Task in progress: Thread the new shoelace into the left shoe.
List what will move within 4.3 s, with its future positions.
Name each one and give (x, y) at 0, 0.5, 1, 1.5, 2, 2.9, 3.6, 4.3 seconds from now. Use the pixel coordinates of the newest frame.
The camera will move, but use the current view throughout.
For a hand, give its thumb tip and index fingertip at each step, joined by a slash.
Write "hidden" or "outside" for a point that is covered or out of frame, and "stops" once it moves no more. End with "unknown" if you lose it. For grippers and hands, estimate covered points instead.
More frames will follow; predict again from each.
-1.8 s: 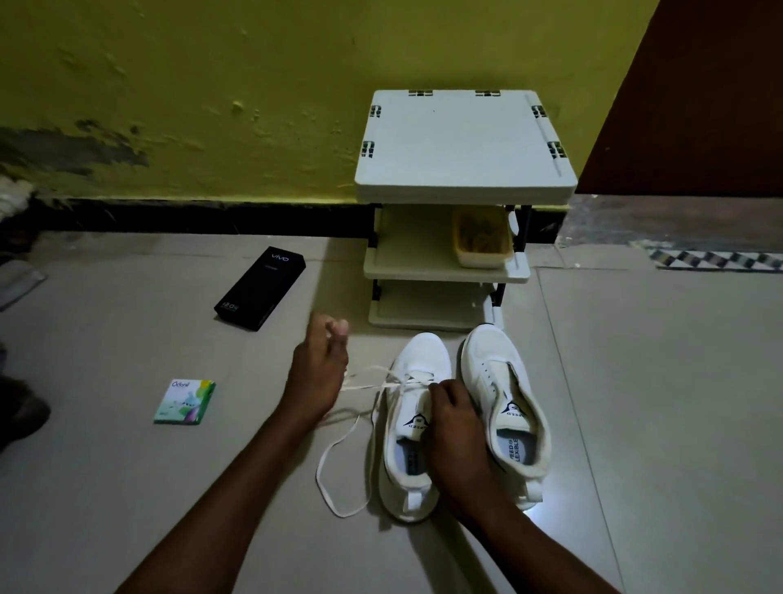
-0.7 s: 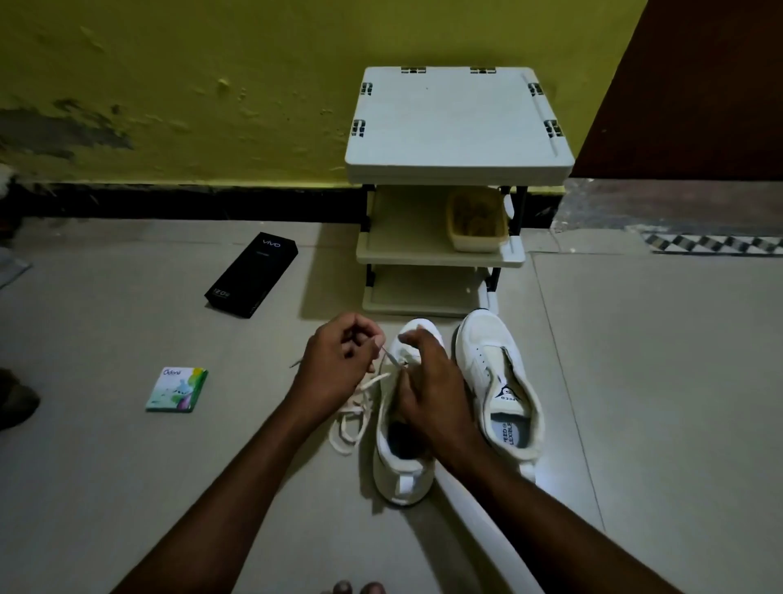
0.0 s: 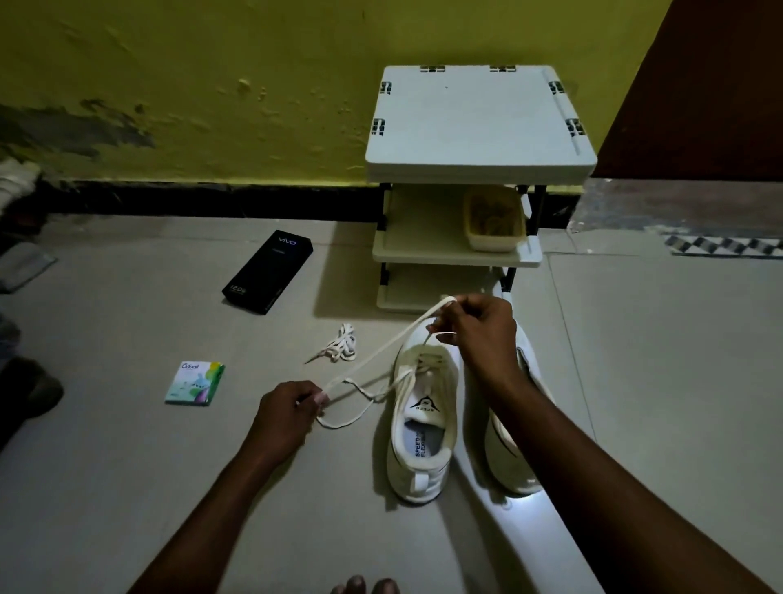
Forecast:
white shoelace: (373, 361) (417, 356) (430, 362) (434, 359) (435, 359) (438, 364) (438, 366) (432, 361)
left hand: (319, 394)/(329, 405) (411, 346)/(407, 349) (429, 373)/(410, 363) (419, 363)/(424, 360) (436, 362)/(438, 367) (432, 366)/(440, 359) (441, 370)/(443, 361) (435, 374)/(438, 364)
right hand: (450, 303)/(440, 311) (431, 388)/(450, 381) (456, 386)/(461, 378) (455, 382)/(457, 364) (457, 383)/(458, 364) (456, 383)/(458, 363) (456, 384)/(457, 365) (465, 373)/(453, 367)

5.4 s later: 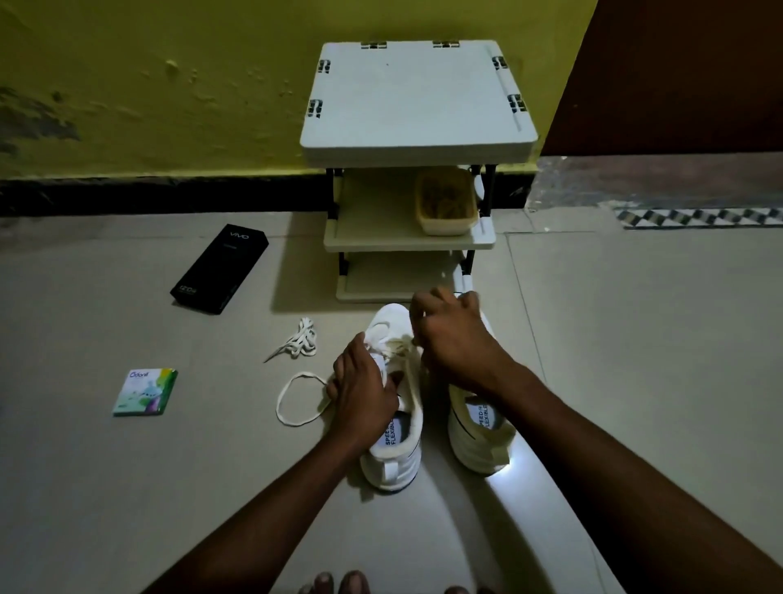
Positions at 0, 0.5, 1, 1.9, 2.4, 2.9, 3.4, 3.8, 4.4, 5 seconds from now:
white shoelace: (394, 348) (400, 354) (405, 348) (420, 339) (379, 318) (424, 322) (384, 353) (382, 353) (393, 347) (387, 356)
left hand: (395, 372)/(357, 331) (395, 374)/(369, 331) (392, 377)/(385, 333) (417, 360)/(413, 312) (345, 295)/(348, 293) (385, 359)/(378, 325) (369, 371)/(368, 371) (361, 374)/(367, 374) (361, 368)/(374, 374) (365, 369)/(368, 371)
right hand: (434, 345)/(428, 339) (441, 356)/(439, 349) (434, 343)/(435, 327) (422, 296)/(431, 307) (458, 290)/(445, 306) (474, 269)/(464, 260) (391, 339)/(389, 344) (391, 364)/(380, 372) (381, 364)/(378, 370) (394, 379)/(392, 367)

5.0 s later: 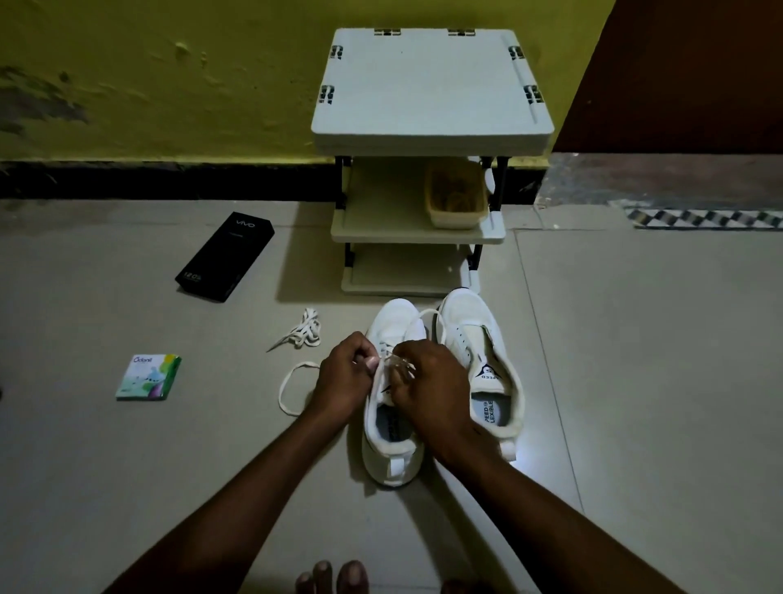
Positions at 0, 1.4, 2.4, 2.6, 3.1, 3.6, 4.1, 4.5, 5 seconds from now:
white shoelace: (391, 349) (350, 355) (358, 370) (364, 366) (365, 365) (354, 343) (349, 348) (353, 349) (395, 346)
left hand: (369, 362)/(372, 363) (298, 315)/(308, 313) (333, 381)/(315, 386) (360, 396)/(352, 348) (351, 370)/(350, 371) (353, 317)/(362, 316) (286, 368)/(294, 369) (313, 345)/(319, 354) (389, 349)/(373, 347)
right hand: (398, 373)/(397, 360) (414, 390)/(407, 355) (417, 393)/(416, 344) (417, 393)/(413, 349) (413, 389)/(413, 343) (368, 335)/(385, 294) (424, 307)/(416, 316) (411, 341)/(421, 323) (415, 364)/(419, 345)

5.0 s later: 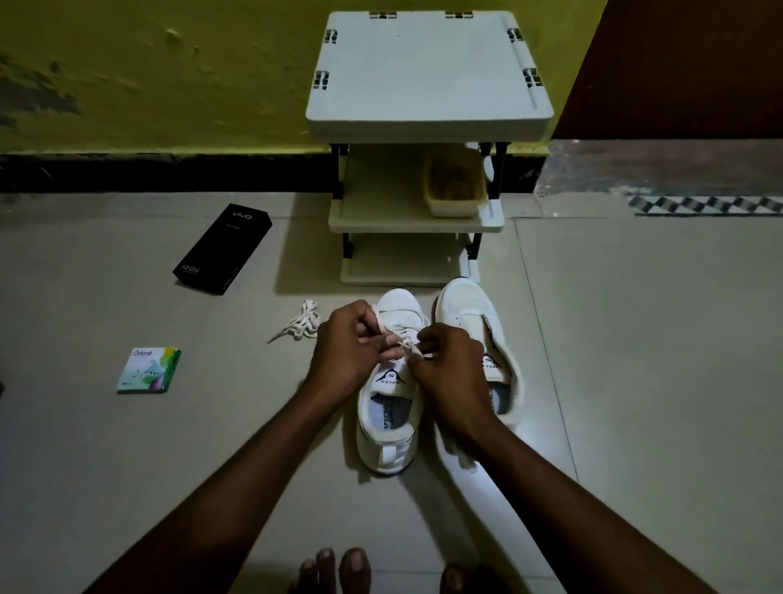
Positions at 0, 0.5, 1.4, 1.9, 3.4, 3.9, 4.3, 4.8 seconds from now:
white shoelace: (394, 336) (397, 333) (394, 339) (387, 344) (397, 341) (411, 329) (422, 284) (419, 311)
left hand: (388, 339)/(372, 337) (403, 345)/(400, 339) (399, 353)/(398, 344) (381, 364)/(371, 341) (383, 351)/(366, 340) (392, 354)/(376, 331) (411, 307)/(408, 295) (388, 315)/(391, 312)
right hand: (414, 353)/(418, 335) (422, 354)/(425, 336) (424, 355)/(413, 349) (430, 337)/(411, 326) (435, 347)/(433, 336) (424, 296)/(424, 302) (472, 257)/(459, 254) (501, 270)/(482, 265)

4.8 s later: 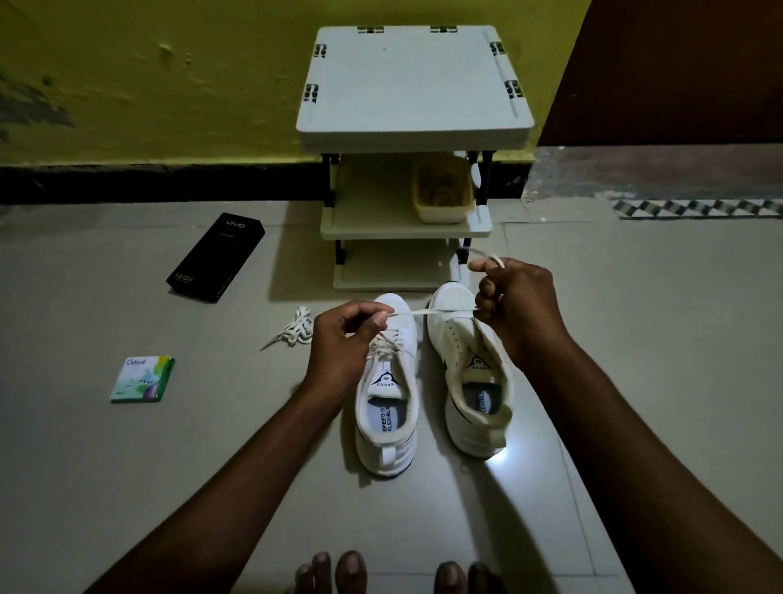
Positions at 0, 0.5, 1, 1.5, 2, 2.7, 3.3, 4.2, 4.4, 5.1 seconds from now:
white shoelace: (410, 315) (414, 323) (383, 344) (376, 346) (437, 326) (433, 323) (432, 322) (415, 323) (412, 325) (383, 339)
left hand: (380, 319)/(382, 317) (373, 327)/(367, 320) (364, 364)/(364, 366) (355, 365)/(361, 365) (351, 360)/(366, 367) (356, 366)/(367, 363) (351, 362)/(367, 364) (361, 357)/(366, 362) stops
right hand: (488, 273)/(469, 269) (487, 234)/(469, 250) (416, 336)/(398, 328) (377, 353)/(377, 336) (374, 355)/(370, 323) (377, 363)/(374, 355) (380, 368)/(376, 331) (383, 359)/(384, 331) (386, 367)/(379, 344) (392, 373)/(389, 363)

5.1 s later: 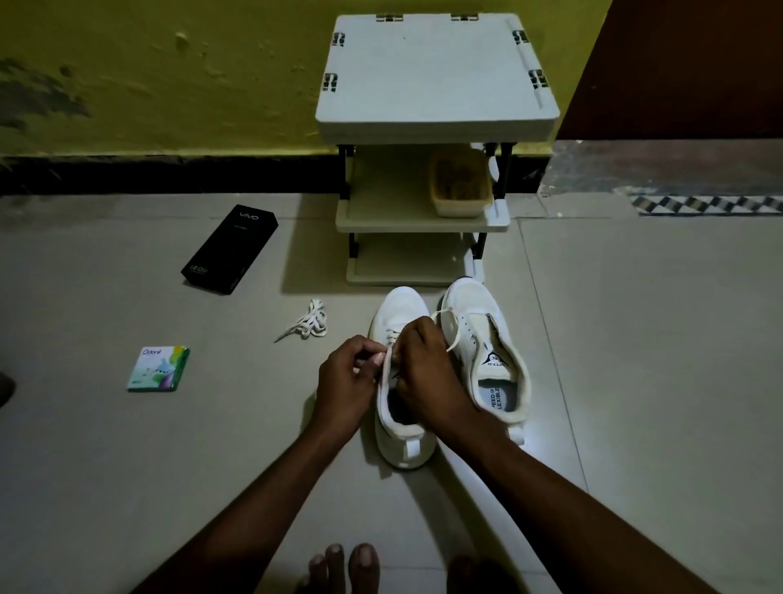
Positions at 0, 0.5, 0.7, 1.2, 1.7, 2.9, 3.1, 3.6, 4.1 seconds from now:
white shoelace: (398, 333) (367, 346) (359, 356) (358, 355) (381, 351) (362, 341) (371, 339) (402, 334) (406, 337)
left hand: (377, 355)/(384, 354) (332, 343)/(339, 337) (319, 303)/(333, 317) (333, 304)/(341, 322) (375, 366)/(371, 346) (316, 367)/(324, 369) (334, 363)/(339, 373) (394, 346)/(386, 346) (411, 352)/(405, 349)
right hand: (406, 368)/(404, 357) (428, 372)/(425, 347) (425, 373)/(422, 348) (430, 376)/(422, 346) (422, 383)/(421, 345) (421, 292)/(418, 304) (432, 306)/(428, 304) (419, 356)/(427, 342) (434, 359)/(438, 340)

